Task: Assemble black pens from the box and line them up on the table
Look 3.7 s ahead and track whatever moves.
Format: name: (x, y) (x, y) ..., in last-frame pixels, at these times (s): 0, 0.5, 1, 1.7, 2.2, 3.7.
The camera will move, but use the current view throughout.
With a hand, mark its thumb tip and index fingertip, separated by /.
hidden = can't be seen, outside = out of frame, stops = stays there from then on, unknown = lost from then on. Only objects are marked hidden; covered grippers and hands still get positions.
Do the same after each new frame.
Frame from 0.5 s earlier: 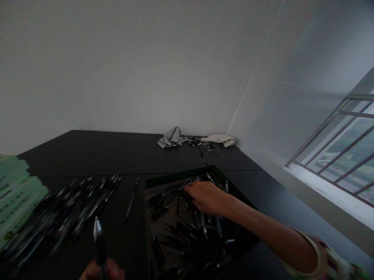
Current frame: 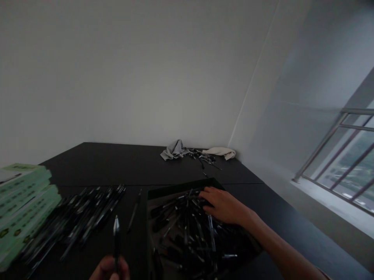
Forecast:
black pen with silver tip: hidden (128, 220) (150, 179) (158, 175) (162, 173) (164, 174)
right hand: (206, 207)/(198, 200) (221, 218)/(210, 197) (203, 228)/(191, 211) (212, 208)/(206, 197) (188, 249)/(178, 215) (213, 217)/(214, 212)

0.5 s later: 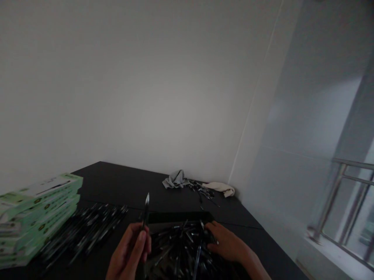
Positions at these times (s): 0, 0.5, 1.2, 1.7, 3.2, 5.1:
black pen with silver tip: (146, 219) (158, 197) (163, 197) (165, 196) (166, 198) (167, 199)
left hand: (147, 231)/(149, 234) (161, 203)/(162, 209) (163, 203)/(165, 209) (164, 204)/(165, 210) stops
right hand: (212, 249)/(204, 228) (194, 257)/(185, 240) (205, 241)/(201, 230) (178, 273)/(173, 240) (206, 253)/(207, 249) (210, 244)/(204, 243)

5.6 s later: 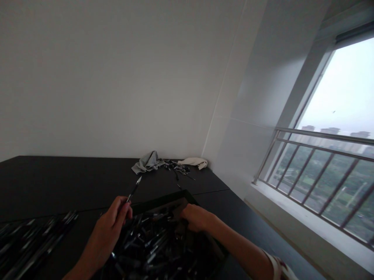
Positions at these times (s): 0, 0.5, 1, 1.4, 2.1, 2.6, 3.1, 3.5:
clear and black pen barrel: hidden (178, 218) (185, 209) (186, 217) hidden hidden hidden hidden
right hand: (189, 226)/(180, 224) (186, 226)/(186, 226) (183, 221)/(184, 226) (191, 218)/(193, 225) (178, 237)/(166, 227) (194, 221)/(186, 222) (190, 273)/(177, 235) (164, 231)/(157, 221)

